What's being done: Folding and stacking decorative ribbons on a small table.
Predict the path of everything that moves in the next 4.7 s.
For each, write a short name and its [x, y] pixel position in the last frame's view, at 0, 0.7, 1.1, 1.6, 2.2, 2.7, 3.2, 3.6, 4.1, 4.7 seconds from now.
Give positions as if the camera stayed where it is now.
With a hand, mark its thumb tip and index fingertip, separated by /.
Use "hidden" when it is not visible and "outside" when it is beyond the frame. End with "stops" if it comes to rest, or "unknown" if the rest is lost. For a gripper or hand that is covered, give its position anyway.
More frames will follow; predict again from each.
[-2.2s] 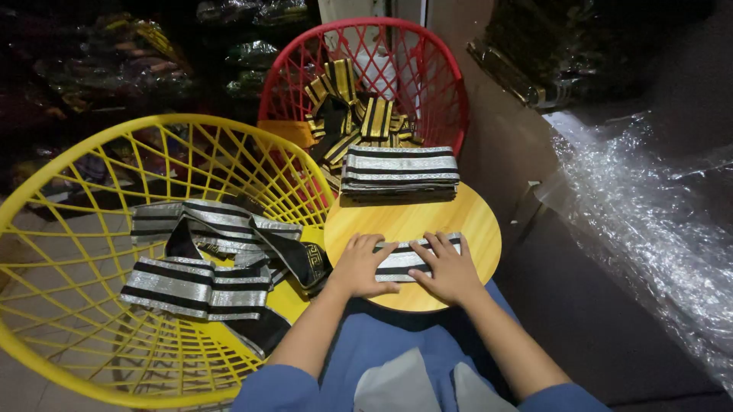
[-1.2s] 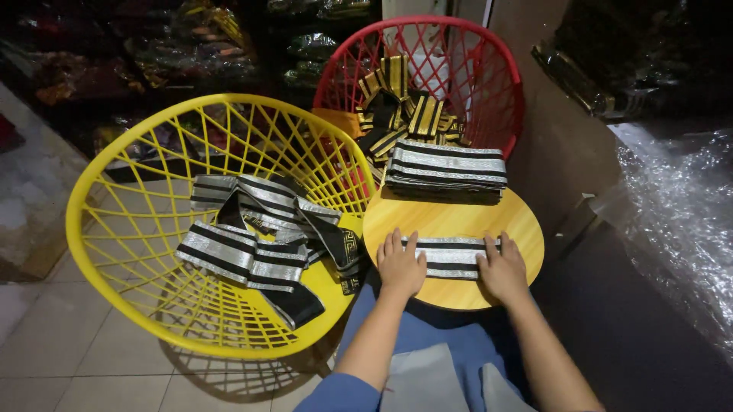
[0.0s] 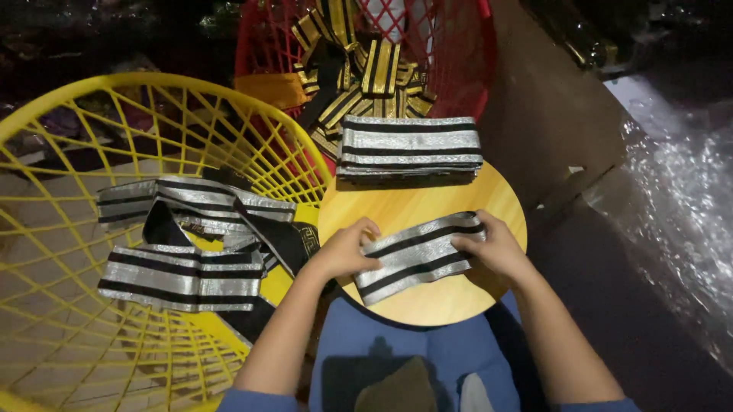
silver and black striped ribbon: [419, 256] [415, 145] [402, 140] [398, 149] [407, 147] [409, 139] [410, 128] stops
left hand: [378, 267]/[377, 234] [364, 134]/[363, 112] [380, 139]/[378, 118] [385, 152]/[373, 129] [399, 165]/[378, 138] [402, 190]/[382, 150] [394, 242]/[370, 209] [391, 246]/[367, 216] [355, 251]/[327, 226] [301, 269]/[271, 259]
right hand: [455, 241]/[459, 227] [456, 148]/[470, 115] [415, 164]/[423, 132] [414, 180]/[412, 146] [420, 185]/[435, 150] [425, 189]/[435, 147] [412, 259]/[411, 223] [409, 257]/[410, 223] [381, 273]/[374, 231] [317, 289]/[294, 253]

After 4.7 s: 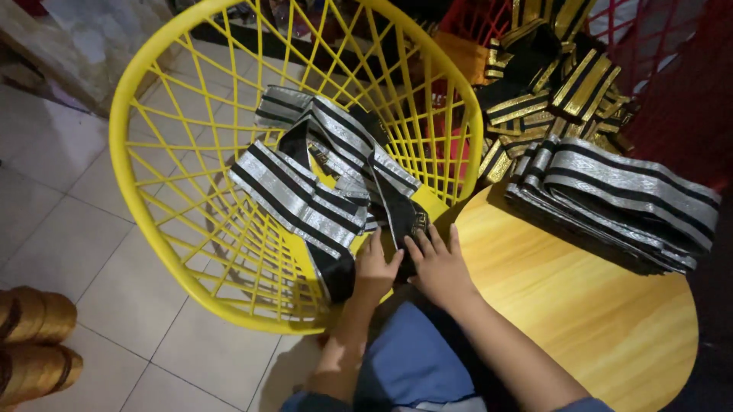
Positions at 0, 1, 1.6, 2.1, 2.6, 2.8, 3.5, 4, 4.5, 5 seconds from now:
patterned silver and black striped ribbon: [384, 189] [353, 193] [404, 205] [423, 208] [437, 229] [451, 240] [448, 220] [430, 191] [434, 175] [446, 219]
left hand: [401, 251]/[378, 227] [377, 232]/[376, 228] [381, 201]/[399, 195] [358, 174]/[368, 172] [342, 171]/[350, 165] [326, 179]/[340, 175] [370, 194]/[346, 183] [330, 127]/[344, 121] [313, 106]/[340, 94] [373, 193]/[371, 193]
right hand: [412, 281]/[410, 237] [403, 250]/[393, 225] [507, 296]/[494, 264] [637, 356]/[625, 326] [704, 371]/[706, 354] [679, 379]/[692, 358] [636, 376]/[642, 340] [601, 354]/[613, 325] [596, 347]/[612, 318] [591, 343]/[616, 313]

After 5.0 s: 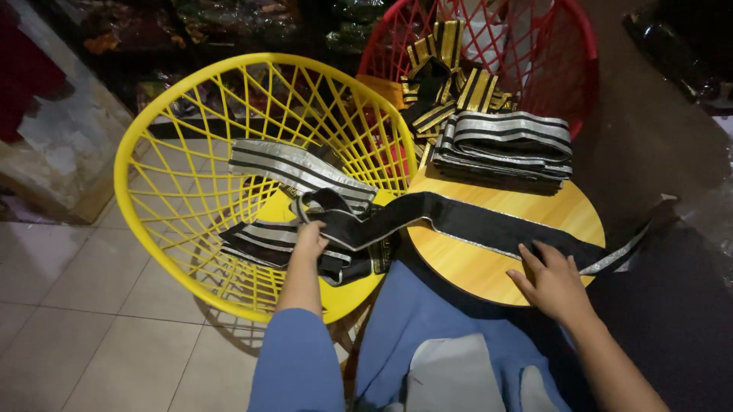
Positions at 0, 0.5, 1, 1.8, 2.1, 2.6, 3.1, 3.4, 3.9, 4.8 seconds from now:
patterned silver and black striped ribbon: [384, 220] [407, 210] [400, 212] [390, 174] [450, 193] [501, 226] [490, 224] [478, 211] [451, 229] [439, 238]
left hand: [322, 222]/[321, 223] [366, 250]/[363, 249] [351, 229]/[343, 232] [315, 150]/[312, 164] [430, 190]/[433, 179] [472, 244]/[492, 232] [418, 223]/[428, 207] [383, 213]/[387, 205] [344, 199]/[363, 193] [313, 210]/[329, 193]
right hand: [513, 274]/[523, 245] [510, 272]/[522, 243] [509, 271]/[519, 243] [506, 267]/[509, 240] [507, 267]/[514, 240] [542, 251]/[611, 214] [565, 249]/[572, 243] [565, 249]/[564, 241] [557, 254]/[572, 236] [576, 242]/[565, 240]

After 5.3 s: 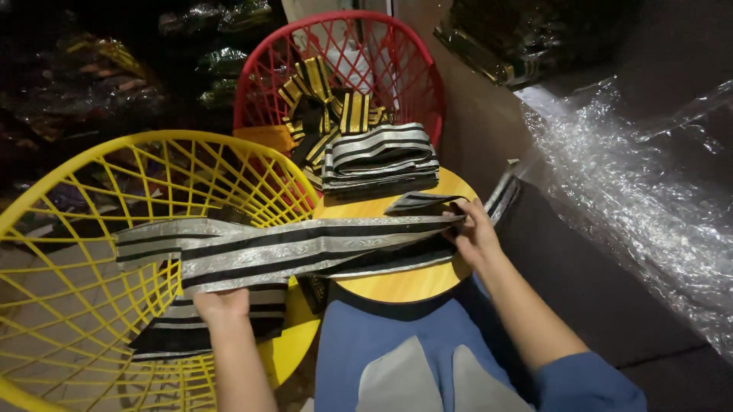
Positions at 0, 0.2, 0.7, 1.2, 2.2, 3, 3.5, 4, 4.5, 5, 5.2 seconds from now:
patterned silver and black striped ribbon: [349, 240] [349, 244] [367, 252] [370, 260] [379, 261] [389, 256] [398, 254] [395, 265] [398, 268] [399, 231] [404, 250]
left hand: [190, 268]/[203, 242] [185, 272]/[197, 246] [178, 278]/[182, 261] [183, 294]/[197, 269] [240, 262]/[248, 249] [345, 257]/[323, 242] [391, 286]/[374, 245] [379, 277]/[375, 247] [372, 284]/[367, 248] [358, 239]/[363, 227] [364, 257]/[364, 243]
right hand: [464, 203]/[473, 197] [473, 206]/[481, 196] [470, 227]/[476, 212] [491, 242]/[512, 225] [507, 206]/[523, 195] [383, 277]/[371, 256] [400, 285]/[409, 280] [418, 257]/[413, 240] [430, 281]/[431, 247] [441, 234]/[435, 219] [446, 247]/[440, 233]

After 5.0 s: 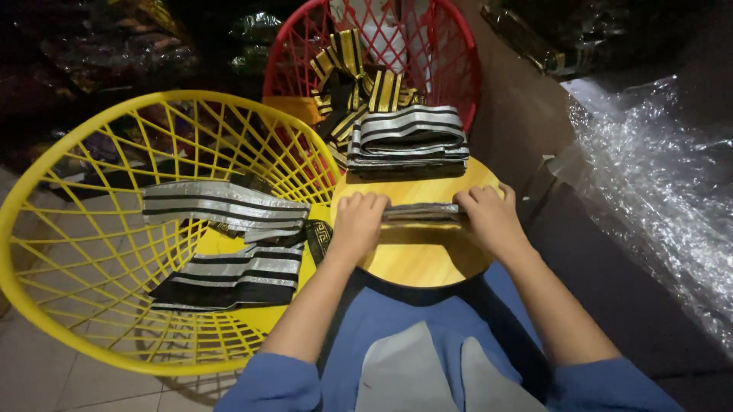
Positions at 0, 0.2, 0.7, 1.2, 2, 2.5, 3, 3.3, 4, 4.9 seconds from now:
patterned silver and black striped ribbon: [421, 213] [424, 232] [431, 239] [426, 239] [427, 236] [420, 240] [425, 240] stops
left hand: [380, 217]/[386, 205] [384, 235]/[386, 221] [388, 254]/[392, 237] [418, 269]/[410, 215] [424, 243]/[413, 213] [410, 245]/[392, 214] [411, 244]/[391, 217] [411, 245]/[386, 214] [414, 248]/[393, 214] [383, 242]/[356, 222]
right hand: [463, 220]/[459, 204] [467, 233]/[462, 219] [477, 238]/[469, 229] [444, 270]/[434, 222] [432, 244]/[427, 219] [432, 249]/[432, 221] [450, 243]/[456, 216] [451, 244]/[457, 216] [453, 244]/[458, 220] [477, 237]/[500, 221]

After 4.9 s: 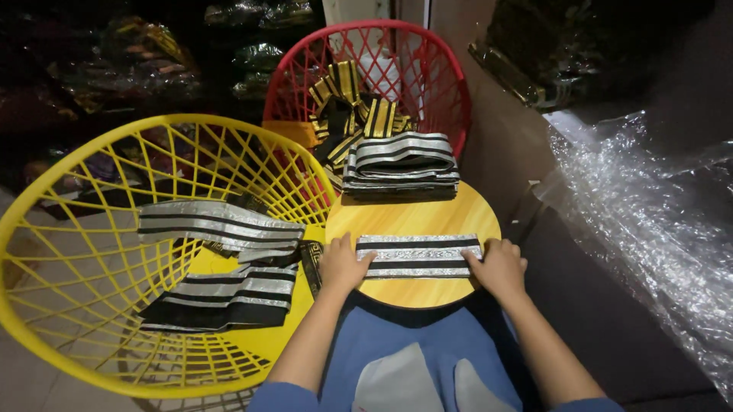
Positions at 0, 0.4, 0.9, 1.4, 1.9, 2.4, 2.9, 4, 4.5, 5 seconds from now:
patterned silver and black striped ribbon: [418, 256] [417, 254] [412, 215] [398, 148] [395, 160] [391, 163] [391, 165] [396, 161] stops
left hand: [374, 255]/[348, 235] [372, 252]/[356, 240] [361, 216]/[346, 201] [345, 147]/[328, 137] [355, 156]/[358, 138] [384, 170]/[375, 151] [382, 171]/[374, 153] [389, 185]/[375, 159] [357, 229]/[333, 198] [281, 296]/[253, 275]
right hand: [466, 252]/[488, 236] [463, 251]/[481, 242] [457, 222]/[466, 210] [451, 150]/[465, 137] [433, 161]/[436, 135] [397, 174]/[398, 155] [398, 174]/[399, 156] [407, 178]/[420, 167] [362, 223]/[369, 193] [297, 297]/[284, 267]

